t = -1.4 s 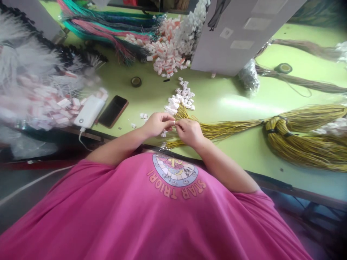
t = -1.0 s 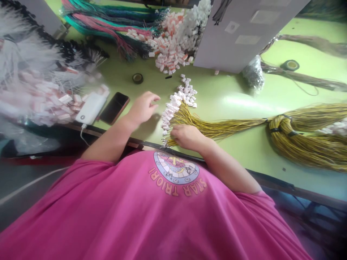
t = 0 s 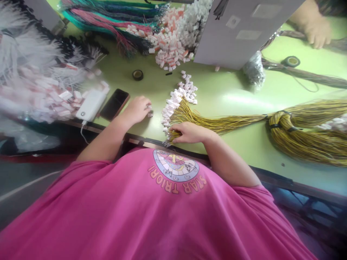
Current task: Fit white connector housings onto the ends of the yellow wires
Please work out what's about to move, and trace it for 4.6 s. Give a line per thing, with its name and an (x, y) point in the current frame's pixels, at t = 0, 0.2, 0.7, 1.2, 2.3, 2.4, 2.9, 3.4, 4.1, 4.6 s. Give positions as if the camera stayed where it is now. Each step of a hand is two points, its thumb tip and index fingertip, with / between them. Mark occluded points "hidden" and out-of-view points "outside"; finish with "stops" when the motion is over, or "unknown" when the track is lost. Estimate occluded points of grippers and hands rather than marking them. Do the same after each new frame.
bunch of yellow wire ends: (180, 135) (183, 133) (180, 137) (183, 126) (185, 117) (185, 116) (182, 118) (183, 117) stops
white connector housing: (150, 113) (161, 119) (157, 115) (160, 116) (169, 117) (170, 116) (173, 117) hidden hidden hidden
white connector housing: hidden hidden hidden hidden (144, 109) (144, 109) (144, 109) (145, 109) (169, 114) (172, 112)
left hand: (150, 108)/(151, 107) (161, 119)/(160, 117) (159, 119)/(158, 116) (163, 120)/(163, 114) (172, 120)/(172, 116) (172, 121)/(172, 117) (174, 122)/(174, 121) (146, 111)/(147, 109) (173, 118)/(172, 114) (173, 114)/(174, 115)
right hand: (175, 141)/(173, 137) (175, 132)/(177, 134) (178, 147)/(172, 139) (177, 129)/(173, 128) (178, 118)/(183, 123) (178, 118)/(180, 123) (175, 119)/(178, 125) (177, 118)/(179, 121) (178, 118)/(178, 120) (179, 119)/(184, 123)

